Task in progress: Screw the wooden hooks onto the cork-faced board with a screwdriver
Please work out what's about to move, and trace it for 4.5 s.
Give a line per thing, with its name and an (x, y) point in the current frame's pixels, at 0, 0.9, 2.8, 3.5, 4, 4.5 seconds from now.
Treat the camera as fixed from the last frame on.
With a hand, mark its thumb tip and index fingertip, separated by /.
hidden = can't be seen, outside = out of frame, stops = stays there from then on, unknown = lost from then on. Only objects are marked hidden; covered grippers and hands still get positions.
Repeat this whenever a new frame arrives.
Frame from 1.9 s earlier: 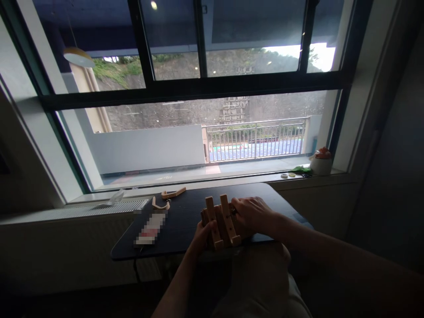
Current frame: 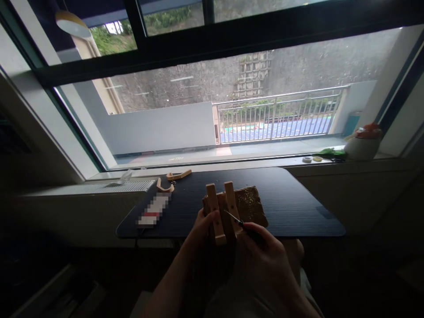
black-handled screwdriver: (248, 230) (279, 206) hidden (265, 194) stops
small metal screw: hidden hidden (225, 177) hidden hidden (234, 192)
left hand: (219, 213)/(218, 208) (215, 197)/(211, 194) (220, 176)/(222, 177) (230, 193)/(231, 196) (231, 194)/(232, 196) (234, 192)/(240, 195)
right hand: (244, 236)/(243, 226) (276, 208)/(275, 202) unknown

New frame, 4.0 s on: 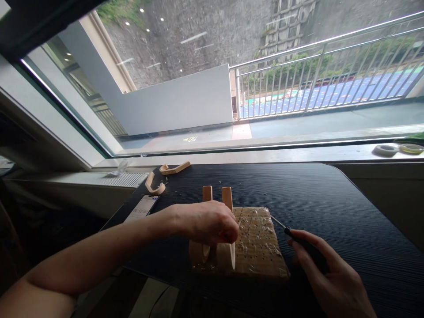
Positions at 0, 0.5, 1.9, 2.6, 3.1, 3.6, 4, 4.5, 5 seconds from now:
cork-faced board with two wooden hooks: (240, 241) (240, 241) (240, 241) (240, 241) (224, 242) (214, 272) (213, 285) stops
black-handled screwdriver: (298, 239) (299, 240) (300, 242) (306, 259) outside (240, 301) (209, 250) (209, 236) (209, 235)
left hand: (226, 239)/(228, 249) (230, 243)/(243, 249) (229, 245)/(233, 247) (188, 203)/(190, 192) (186, 251)/(189, 236) (178, 242)/(191, 234) (202, 273)/(220, 262) (211, 267)/(221, 264) (214, 265)/(222, 261)
right hand: (293, 246)/(291, 233) (294, 245)/(291, 233) (295, 248)/(292, 234) (303, 265)/(297, 244) outside/(325, 295) (224, 311)/(245, 279) (200, 259)/(207, 245) (204, 246)/(209, 233) (202, 246)/(209, 233)

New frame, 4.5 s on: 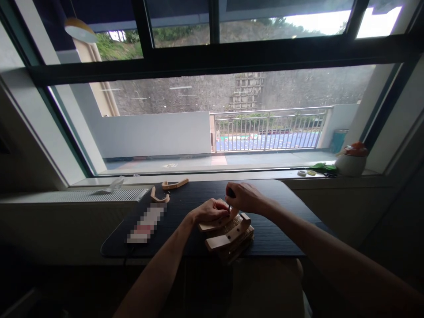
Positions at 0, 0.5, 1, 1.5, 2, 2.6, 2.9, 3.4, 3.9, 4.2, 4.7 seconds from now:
left hand: (230, 214)/(232, 218) (229, 217)/(232, 218) (231, 217)/(233, 219) (232, 217)/(233, 220) (233, 218)/(233, 220) (233, 219)/(233, 220) (233, 220)/(231, 218) (232, 221)/(233, 220) (233, 221)/(233, 220) (211, 201)/(212, 198) (210, 245)/(209, 224)

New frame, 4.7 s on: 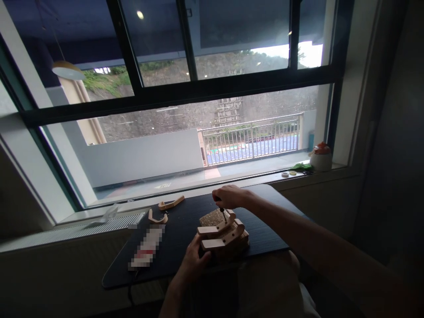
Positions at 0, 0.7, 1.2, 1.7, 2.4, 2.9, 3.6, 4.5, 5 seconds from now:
left hand: (210, 253)/(207, 234) (209, 226)/(208, 219) (209, 226)/(208, 219) (210, 227)/(208, 220) (225, 221)/(226, 223) stops
right hand: (218, 204)/(216, 202) (223, 199)/(224, 196) (220, 201)/(222, 200) (220, 202)/(222, 202) (220, 202)/(221, 201) (225, 201)/(227, 199) (222, 203)/(223, 201) (219, 202)/(219, 200) (220, 201)/(224, 200)

